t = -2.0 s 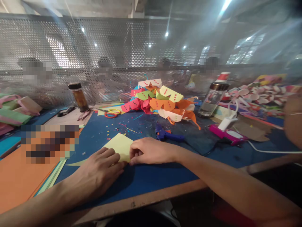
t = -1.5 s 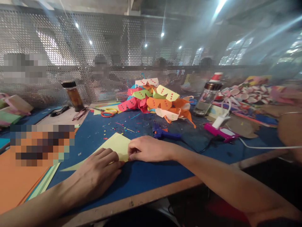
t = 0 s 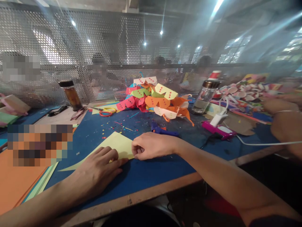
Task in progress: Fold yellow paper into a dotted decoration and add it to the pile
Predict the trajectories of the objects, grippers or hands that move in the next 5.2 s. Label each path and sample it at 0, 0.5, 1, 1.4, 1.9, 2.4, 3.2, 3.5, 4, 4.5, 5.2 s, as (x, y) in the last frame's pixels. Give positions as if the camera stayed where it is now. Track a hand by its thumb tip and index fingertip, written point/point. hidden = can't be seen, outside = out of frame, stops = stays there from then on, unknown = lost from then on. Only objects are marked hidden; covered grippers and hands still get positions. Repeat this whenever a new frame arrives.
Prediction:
left hand: (119, 167)/(128, 162) (119, 167)/(129, 160) (121, 167)/(131, 159) (120, 168)/(130, 160) (120, 168)/(130, 160) (120, 168)/(130, 160) (121, 167)/(131, 160) (121, 168)/(132, 159) (126, 170)/(135, 159) stops
right hand: (138, 157)/(137, 157) (142, 156)/(141, 157) (143, 158)/(143, 156) (146, 154)/(144, 156) (151, 153)/(147, 156) (155, 153)/(150, 155) (136, 157)/(139, 156) (136, 156)/(140, 155) (137, 155)/(140, 155) (142, 154)/(144, 153) (145, 155)/(146, 155)

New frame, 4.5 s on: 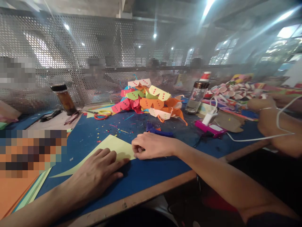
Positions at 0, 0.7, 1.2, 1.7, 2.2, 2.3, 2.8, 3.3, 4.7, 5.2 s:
right hand: (136, 155)/(139, 155) (140, 157)/(141, 156) (143, 155)/(146, 155) (144, 154)/(147, 154) (142, 153)/(147, 154) (142, 153)/(147, 154) (142, 153)/(150, 152) (145, 153)/(149, 151) (140, 158)/(143, 154) (133, 157)/(135, 156)

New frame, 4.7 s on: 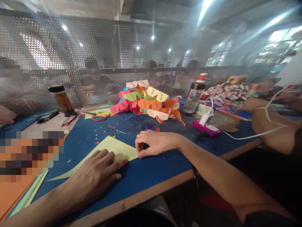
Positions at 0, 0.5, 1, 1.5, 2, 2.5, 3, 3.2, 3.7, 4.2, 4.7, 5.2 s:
left hand: (121, 174)/(129, 163) (120, 175)/(127, 163) (120, 174)/(130, 162) (120, 174)/(130, 162) (116, 169)/(123, 164) (98, 165)/(99, 170) (85, 169)/(82, 173) (82, 170)/(77, 175) (72, 172)/(69, 177) (72, 174)/(62, 180) (70, 174)/(61, 180) (67, 174)/(65, 174)
right hand: (139, 158)/(141, 154) (132, 158)/(134, 157) (144, 154)/(140, 156) (150, 151)/(139, 157) (127, 159)/(126, 162) (118, 163)/(120, 160) stops

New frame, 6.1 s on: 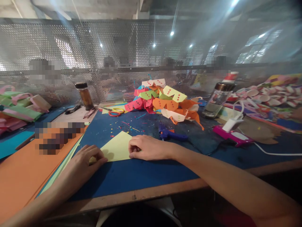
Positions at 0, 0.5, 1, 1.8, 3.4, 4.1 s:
left hand: (107, 157)/(101, 162) (107, 158)/(108, 161) (106, 174)/(113, 164) (109, 177)/(115, 163) (79, 183)/(84, 169) (92, 188)/(94, 167)
right hand: (131, 157)/(134, 155) (131, 157)/(134, 156) (131, 157)/(133, 155) (126, 163)/(118, 163) stops

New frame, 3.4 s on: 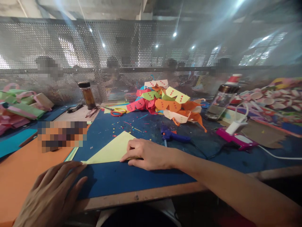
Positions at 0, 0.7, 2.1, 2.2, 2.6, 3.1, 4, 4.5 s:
folded yellow paper triangle: (122, 149) (122, 149) (122, 150) (122, 149) (123, 149) (123, 146) (125, 104) (128, 136)
left hand: (81, 182)/(87, 168) (95, 188)/(97, 166) (81, 191)/(82, 165) (79, 185)/(81, 162) (106, 165)/(109, 160) (109, 162)/(110, 161) (115, 109)/(118, 109) (116, 142)/(120, 146)
right hand: (130, 164)/(121, 162) (130, 164)/(121, 162) (130, 163)/(124, 161) (130, 161)/(127, 159) (131, 162)/(132, 158) (131, 153)/(132, 155) (138, 103)/(139, 105) (143, 143)/(139, 144)

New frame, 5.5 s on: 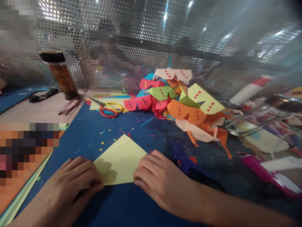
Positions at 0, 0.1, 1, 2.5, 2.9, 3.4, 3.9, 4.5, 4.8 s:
folded yellow paper triangle: (122, 165) (122, 164) (121, 166) (120, 169) (120, 167) (119, 168) (120, 168) (119, 170) (120, 171)
left hand: (103, 184)/(99, 186) (103, 184)/(99, 187) (103, 186)/(98, 188) (101, 183)/(95, 185) (98, 180)/(94, 181) (93, 178)/(90, 179) (92, 179)/(91, 184) (91, 203)/(103, 204) (90, 203)/(102, 206)

